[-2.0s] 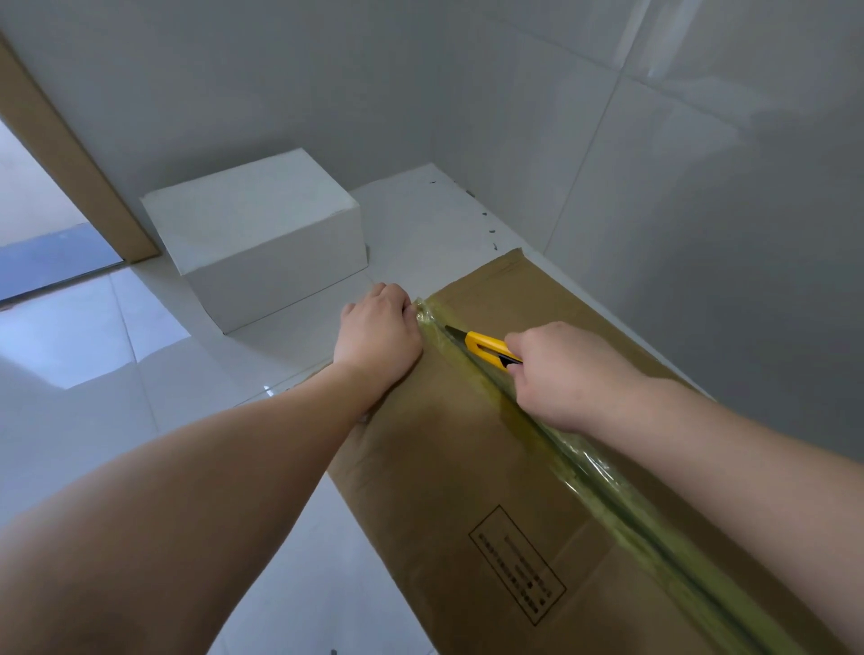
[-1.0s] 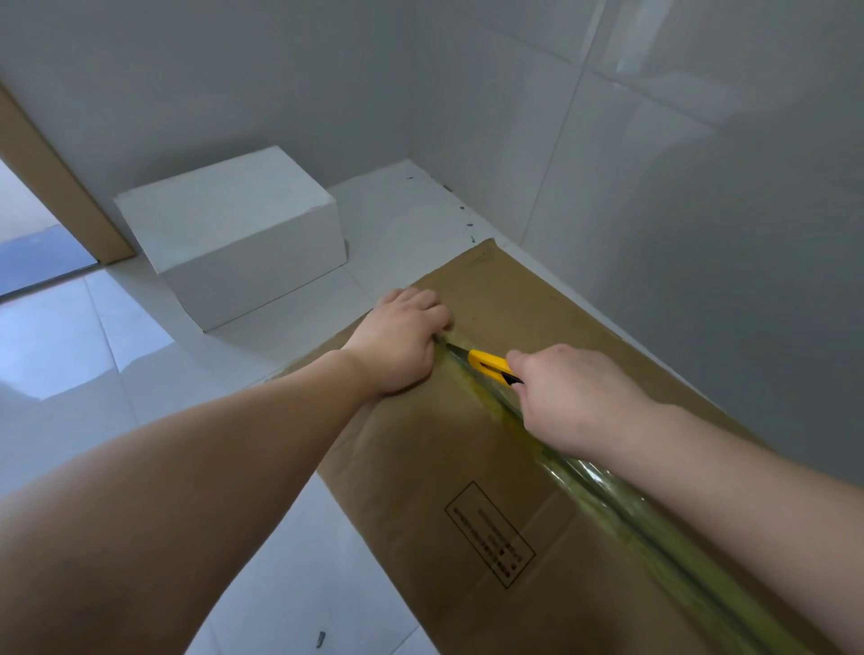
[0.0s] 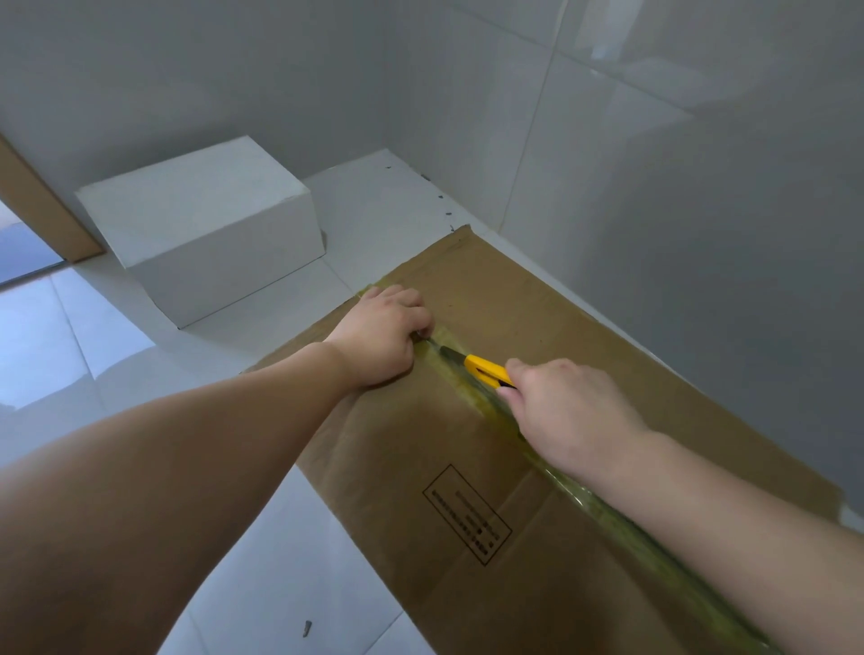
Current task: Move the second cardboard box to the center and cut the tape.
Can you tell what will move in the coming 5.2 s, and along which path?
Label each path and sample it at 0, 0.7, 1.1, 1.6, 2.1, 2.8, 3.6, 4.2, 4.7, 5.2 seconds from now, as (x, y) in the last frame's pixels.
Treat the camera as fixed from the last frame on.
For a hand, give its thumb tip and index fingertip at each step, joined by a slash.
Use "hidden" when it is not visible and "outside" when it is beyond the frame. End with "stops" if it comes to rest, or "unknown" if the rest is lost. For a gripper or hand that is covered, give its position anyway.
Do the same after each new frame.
large brown cardboard box: (513, 446) (507, 450) (514, 452) (518, 443) (518, 438) (522, 442) (531, 461) stops
yellow utility knife: (490, 373) (478, 370) (487, 380) (508, 396) (521, 408) (562, 448) (589, 473) (624, 500) (612, 481) (620, 497)
left hand: (397, 336)/(424, 336) (396, 335)/(424, 336) (399, 336)/(422, 337) (399, 334)/(422, 337) (401, 331)/(419, 337) (401, 328)/(416, 336) (495, 411)/(515, 413) (502, 416)/(521, 419) (500, 422)/(522, 430) (497, 420)/(517, 430)
right hand: (500, 377)/(516, 386) (497, 376)/(504, 380) (513, 385)/(517, 394) (528, 401)/(529, 401) (540, 411)/(548, 419) (578, 456)/(565, 420) (614, 484)/(605, 473) (647, 513)/(642, 511) (631, 492)/(638, 500) (642, 505)/(643, 512)

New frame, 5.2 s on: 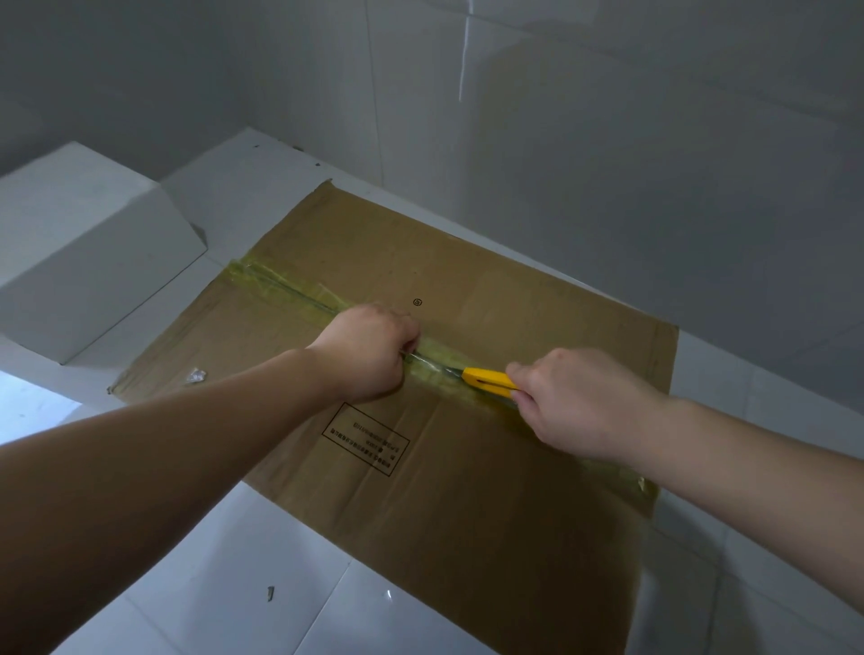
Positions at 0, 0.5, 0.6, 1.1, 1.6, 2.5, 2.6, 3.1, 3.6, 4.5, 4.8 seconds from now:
large brown cardboard box: (425, 378) (425, 375) (423, 375) (415, 376) (414, 381) (406, 373) (404, 374) (409, 379) (409, 376) (445, 379) (445, 379)
yellow utility knife: (491, 381) (556, 414) (569, 419) (618, 445) (639, 455) (659, 464) (667, 466) (686, 477) (730, 499) (840, 407) (841, 375)
left hand: (383, 352)/(403, 354) (384, 351)/(406, 354) (383, 351)/(405, 354) (384, 349)/(406, 352) (455, 388)/(479, 376) (528, 426)/(548, 413) (527, 424)/(546, 414) (553, 426)/(568, 418) (563, 424)/(572, 422) (697, 376)/(701, 371) (710, 378)/(716, 375)
right hand: (506, 381)/(514, 387) (569, 423)/(560, 409) (584, 431)/(571, 415) (631, 459)/(605, 428) (660, 472)/(628, 438) (681, 477)/(654, 446) (688, 479)/(659, 446) (714, 489)/(688, 464) (764, 518)/(722, 483) (850, 441)/(822, 379) (833, 400)/(824, 401)

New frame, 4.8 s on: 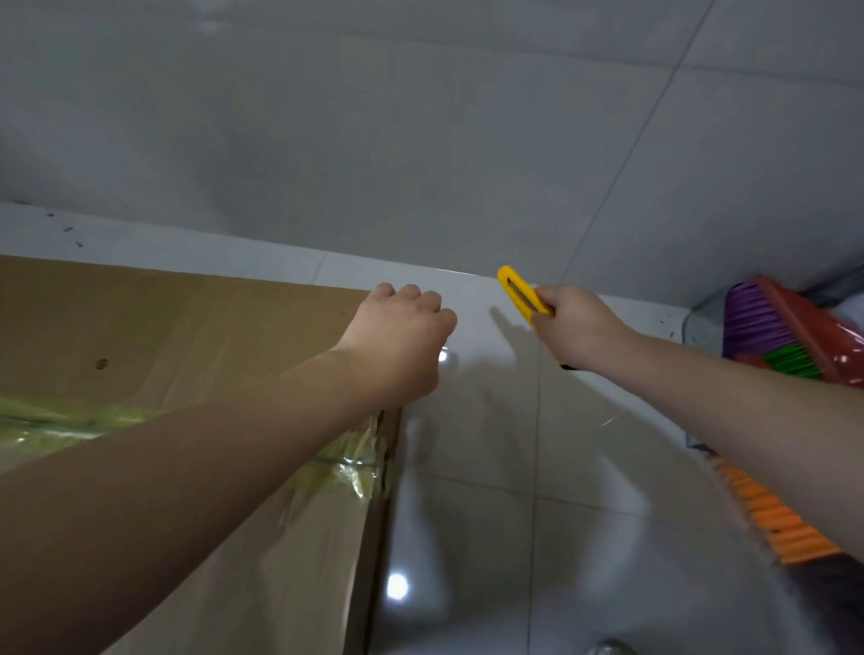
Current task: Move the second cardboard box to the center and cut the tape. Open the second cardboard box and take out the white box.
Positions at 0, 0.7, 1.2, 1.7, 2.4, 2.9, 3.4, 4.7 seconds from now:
large brown cardboard box: (149, 425) (149, 425) (149, 425) (173, 454) (203, 528) (219, 569) (229, 543) (259, 540)
yellow utility knife: (527, 300) (510, 338) (495, 371) stops
left hand: (420, 343)/(435, 334) (473, 364)/(477, 347) (268, 338)/(271, 335) (216, 509)/(218, 454) (206, 642)/(236, 586) outside outside outside
right hand: (552, 318)/(542, 322) (518, 333)/(521, 341) (243, 244)/(248, 234) (133, 408)/(189, 299) (151, 529)/(147, 449) (143, 577)/(94, 497) (83, 492)/(11, 463) (181, 496)/(226, 450)

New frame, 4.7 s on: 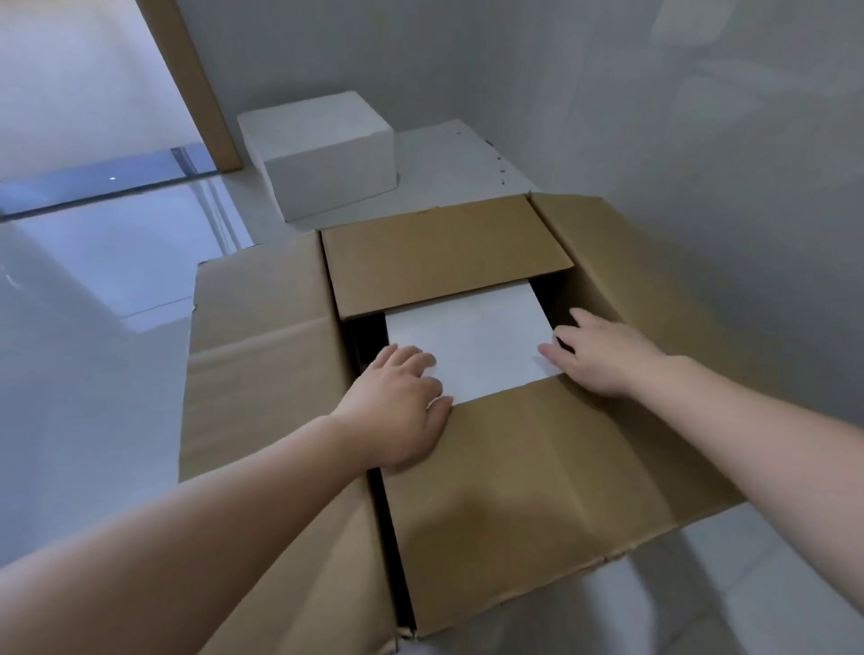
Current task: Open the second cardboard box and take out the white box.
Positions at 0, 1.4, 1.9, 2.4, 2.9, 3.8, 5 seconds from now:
large brown cardboard box: (479, 419) (461, 460) (480, 462) (480, 462) (456, 355) (504, 407) (504, 407)
left hand: (451, 389)/(441, 393) (629, 617)/(604, 530) (611, 481)/(589, 468) (485, 342)/(459, 334) (426, 219)/(423, 154) (413, 303)/(392, 267) (469, 303)/(415, 250)
right hand: (542, 344)/(556, 346) (644, 612)/(637, 535) (583, 455)/(580, 427) (508, 311)/(513, 280) (461, 199)/(473, 150) (496, 305)/(520, 271) (510, 297)/(513, 299)

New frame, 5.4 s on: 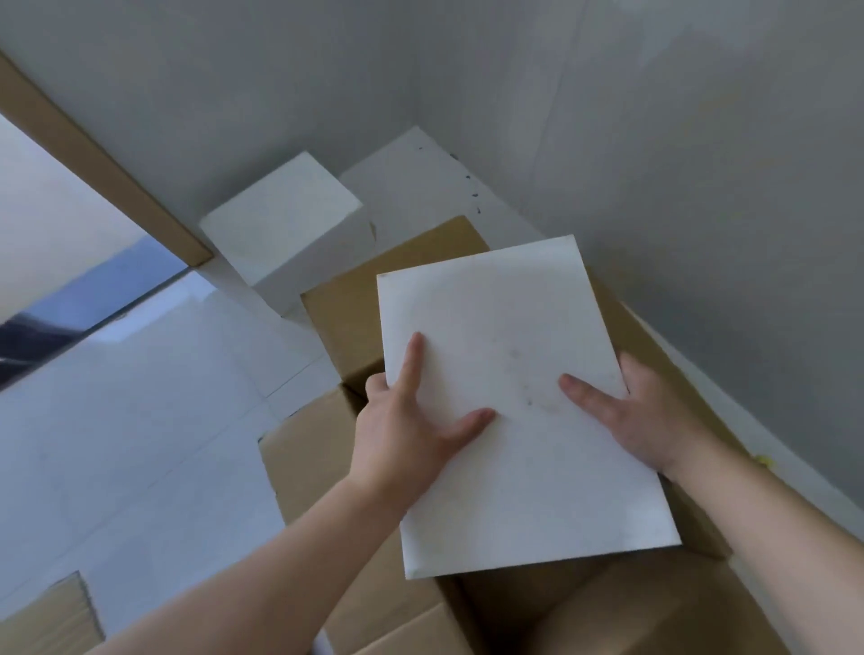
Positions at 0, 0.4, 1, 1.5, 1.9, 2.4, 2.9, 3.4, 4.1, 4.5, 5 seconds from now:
white box with red labels: (513, 405) (407, 184) (335, 120) (273, 144) (282, 188) (290, 193) (279, 178) (284, 173) (341, 122) (377, 104) (392, 96)
white box with red labels: (283, 227) (283, 227) (283, 227) (283, 227) (283, 227) (283, 227) (283, 227) (248, 263) (297, 202) (332, 180) (355, 176)
left hand: (492, 412)/(414, 328) (250, 3)/outside (234, 2)/outside (199, 72)/(218, 27) (235, 142)/(251, 101) (244, 157)/(250, 112) (185, 184)/(164, 178) (194, 191)/(242, 230) (267, 121)/(305, 162) (305, 101)/(335, 144) (364, 142)/(359, 151)
right hand: (564, 379)/(566, 361) outside/(487, 31) outside/(391, 14) (265, 103)/(298, 111) (276, 166)/(311, 175) (275, 174)/(340, 185) (209, 240)/(249, 180) (212, 220)/(246, 168) (299, 155)/(323, 106) (337, 124)/(363, 89) (359, 131)/(391, 78)

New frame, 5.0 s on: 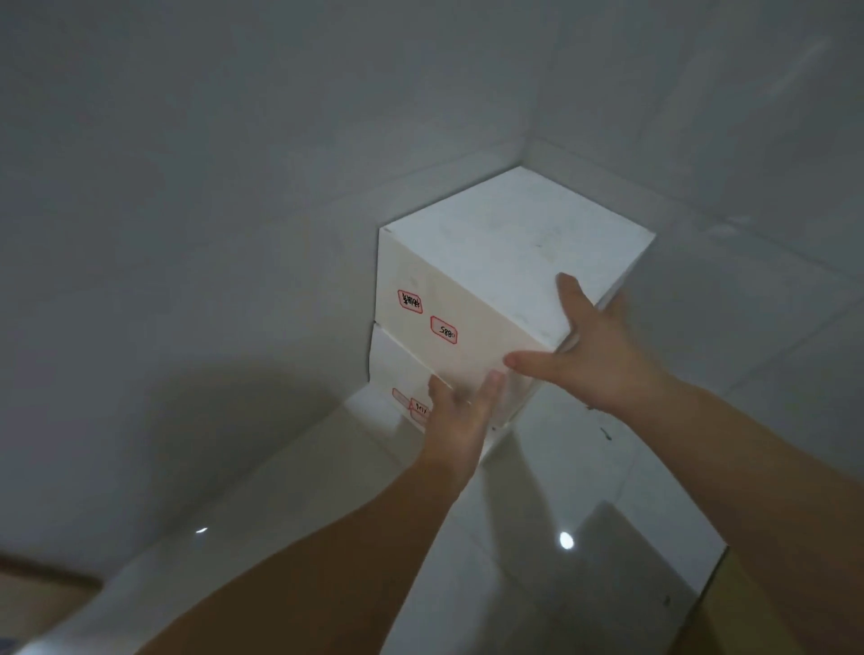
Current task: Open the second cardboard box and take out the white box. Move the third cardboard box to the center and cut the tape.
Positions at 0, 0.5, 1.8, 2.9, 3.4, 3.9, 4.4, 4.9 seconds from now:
large brown cardboard box: (729, 621) (729, 621) (729, 621) (729, 621) (729, 621) outside outside outside
white box with red labels: (506, 284) (502, 285) (525, 265) stops
white box with red labels: (416, 392) (419, 392) (473, 374) (473, 374) (473, 374) (473, 374) hidden hidden
left hand: (506, 372)/(454, 368) (506, 425)/(425, 368) outside/(744, 226) unknown
right hand: (506, 357)/(559, 268) (515, 355)/(561, 270) outside unknown

